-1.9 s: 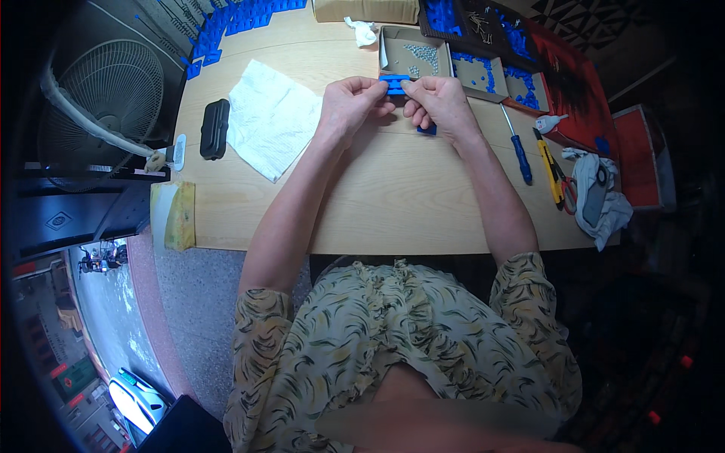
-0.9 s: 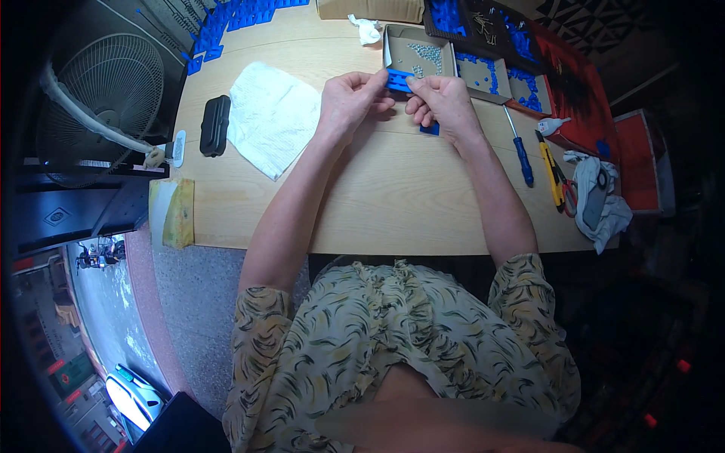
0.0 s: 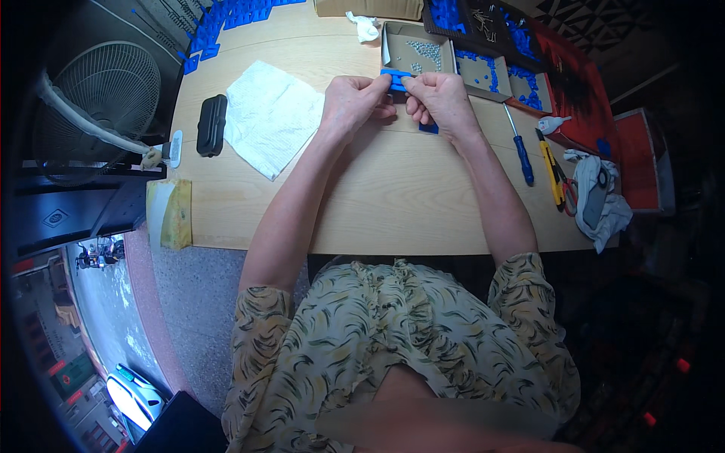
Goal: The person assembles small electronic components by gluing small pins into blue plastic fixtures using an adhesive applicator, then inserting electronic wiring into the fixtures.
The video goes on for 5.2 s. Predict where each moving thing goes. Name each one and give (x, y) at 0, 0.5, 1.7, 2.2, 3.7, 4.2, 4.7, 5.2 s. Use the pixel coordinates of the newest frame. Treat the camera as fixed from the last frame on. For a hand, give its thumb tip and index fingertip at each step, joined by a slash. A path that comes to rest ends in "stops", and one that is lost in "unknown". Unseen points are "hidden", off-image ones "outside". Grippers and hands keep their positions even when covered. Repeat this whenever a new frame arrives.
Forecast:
left hand: (388, 76)/(387, 96) (387, 71)/(385, 88) (372, 69)/(366, 81) (391, 71)/(379, 82) (389, 67)/(373, 86) (367, 79)/(361, 88) (408, 121)/(404, 118) (423, 132)/(424, 113)
right hand: (405, 79)/(405, 95) (409, 76)/(408, 94) (441, 86)/(439, 93) (405, 74)/(406, 91) (411, 74)/(405, 90) (449, 75)/(448, 82) (426, 126)/(437, 110) (435, 120)/(439, 117)

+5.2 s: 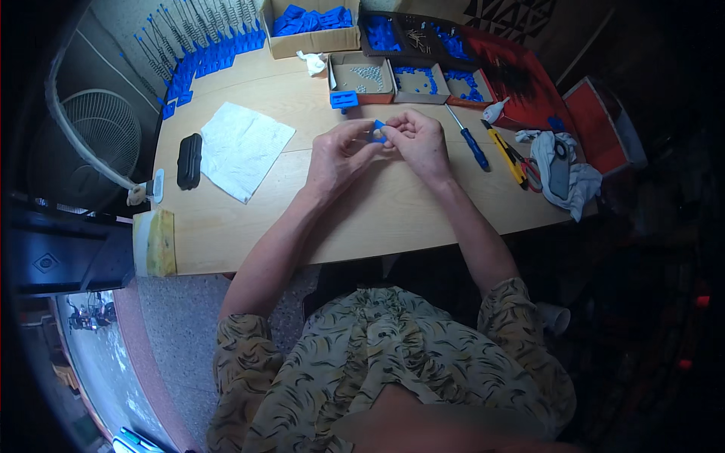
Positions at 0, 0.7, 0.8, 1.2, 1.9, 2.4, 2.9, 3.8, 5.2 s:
blue square plate with round hole: (378, 133) (376, 129) (372, 127) (356, 109) (342, 104) (317, 87) (286, 80) (289, 78) (293, 81)
small white glue bottle: (494, 112) (494, 112) (494, 112) (494, 112) (492, 109) (418, 64) (341, 49) (329, 52) (332, 54)
left hand: (374, 141)/(372, 125) (357, 125)/(376, 105) (353, 124)/(373, 104) (337, 122)/(356, 105) (318, 123)/(329, 101) (303, 106)/(310, 89) (284, 101)/(299, 84) (291, 99)/(312, 90) (292, 101)/(314, 94)
right hand: (384, 130)/(387, 128) (419, 154)/(413, 147) (412, 155)/(406, 147) (458, 137)/(464, 129) (492, 117)/(502, 110) (430, 68)/(417, 60) (355, 42)/(340, 48) (331, 49)/(328, 61) (334, 51)/(328, 62)

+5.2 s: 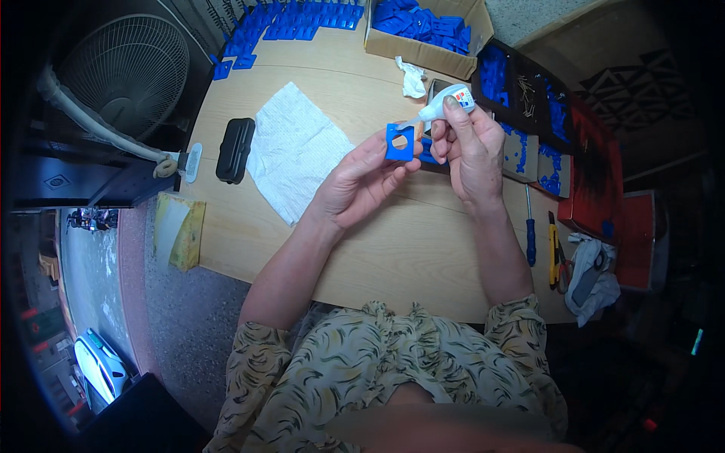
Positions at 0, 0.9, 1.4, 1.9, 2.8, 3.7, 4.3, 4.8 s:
blue square plate with round hole: (400, 142) (394, 138) (393, 138) (390, 134) stops
small white glue bottle: (449, 103) (456, 103) (459, 101) (460, 102) (435, 113) (450, 106) (445, 110) (452, 106)
left hand: (381, 141)/(406, 130) (375, 140)/(398, 124) (372, 140)/(397, 124) (370, 138)/(394, 120) (368, 137)/(394, 124) (362, 133)/(388, 122) (363, 131)/(388, 123) (368, 135)/(389, 117)
right hand: (453, 102)/(439, 107) (457, 100)/(443, 106) (464, 99)/(446, 103) (469, 100)/(449, 106) (437, 113)/(424, 118) (458, 105)/(441, 113) (447, 107)/(435, 114) (456, 104)/(439, 109)

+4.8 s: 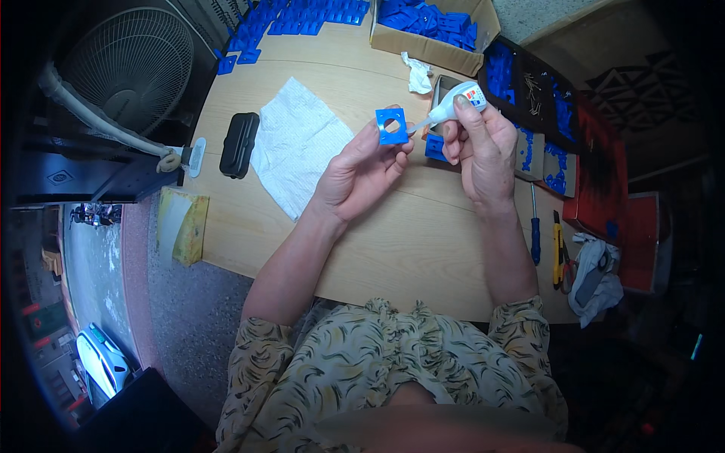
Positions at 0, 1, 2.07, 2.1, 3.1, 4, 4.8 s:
small white glue bottle: (459, 102) (462, 100) (459, 102) (459, 102) (460, 102) (535, 132) (589, 223)
right hand: (463, 100)/(446, 104) (464, 96)/(450, 102) (458, 98)/(447, 106) (458, 99)/(447, 106) (464, 99)/(448, 106) (543, 141)/(515, 104) (580, 215)/(587, 205)

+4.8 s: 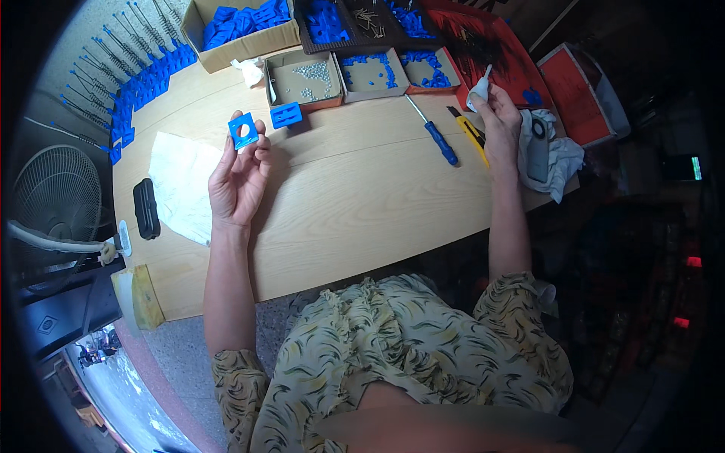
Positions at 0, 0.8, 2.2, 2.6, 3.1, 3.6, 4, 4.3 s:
blue square plate with round hole: (244, 131) (244, 130) (210, 127) (214, 126) (220, 126) (224, 123) (220, 122) (218, 123)
small white glue bottle: (479, 92) (464, 94) (454, 93) stops
crumpled white tissue: (250, 71) (250, 71) (237, 73) (239, 101) (254, 111) (243, 105) (239, 102) (231, 106)
left hand: (226, 141)/(240, 113) (225, 145)/(241, 113) (192, 143)/(207, 112) unknown
right hand: (474, 94)/(478, 83) (462, 93)/(476, 88) (246, 70)/(243, 60) (249, 106)/(248, 93) (254, 115)/(261, 107) (251, 112)/(249, 100) (246, 108)/(248, 97) (235, 112)/(242, 102)

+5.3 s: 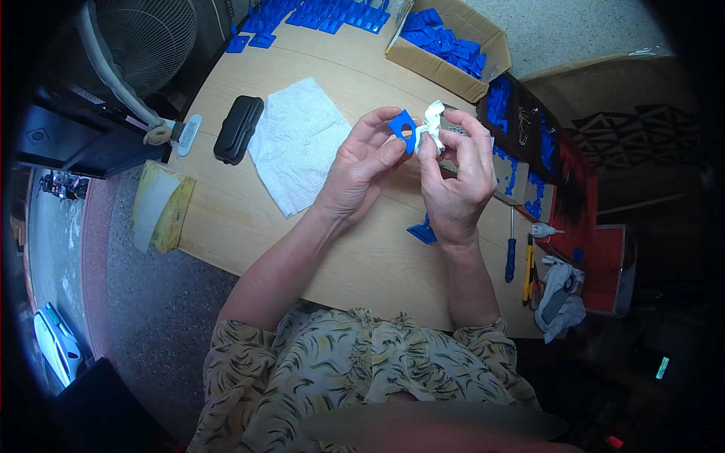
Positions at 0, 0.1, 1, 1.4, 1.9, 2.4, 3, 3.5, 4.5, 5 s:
blue square plate with round hole: (404, 130) (403, 129) (393, 135) (394, 134) (397, 136) (399, 136) (400, 138) (399, 137) (381, 133) (382, 137)
crumpled white tissue: (431, 127) (430, 126) (441, 85) (435, 132) (429, 145) (436, 149) (435, 153) (433, 149) (440, 94) (467, 93)
left hand: (399, 143)/(397, 108) (398, 141)/(395, 107) (375, 139)/(393, 111) (377, 137)/(389, 111) (381, 137)/(393, 116) (383, 136)/(397, 116) (385, 137)/(399, 118) (385, 137)/(399, 119) (362, 128)/(385, 111) (360, 129)/(383, 112)
right hand: (429, 137)/(439, 135) (429, 137)/(439, 133) (448, 88)/(452, 82) (443, 138)/(438, 130) (435, 137)/(433, 131) (426, 147)/(420, 135) (424, 147)/(418, 141) (421, 141)/(415, 138) (433, 86)/(435, 79) (435, 138)/(420, 130)

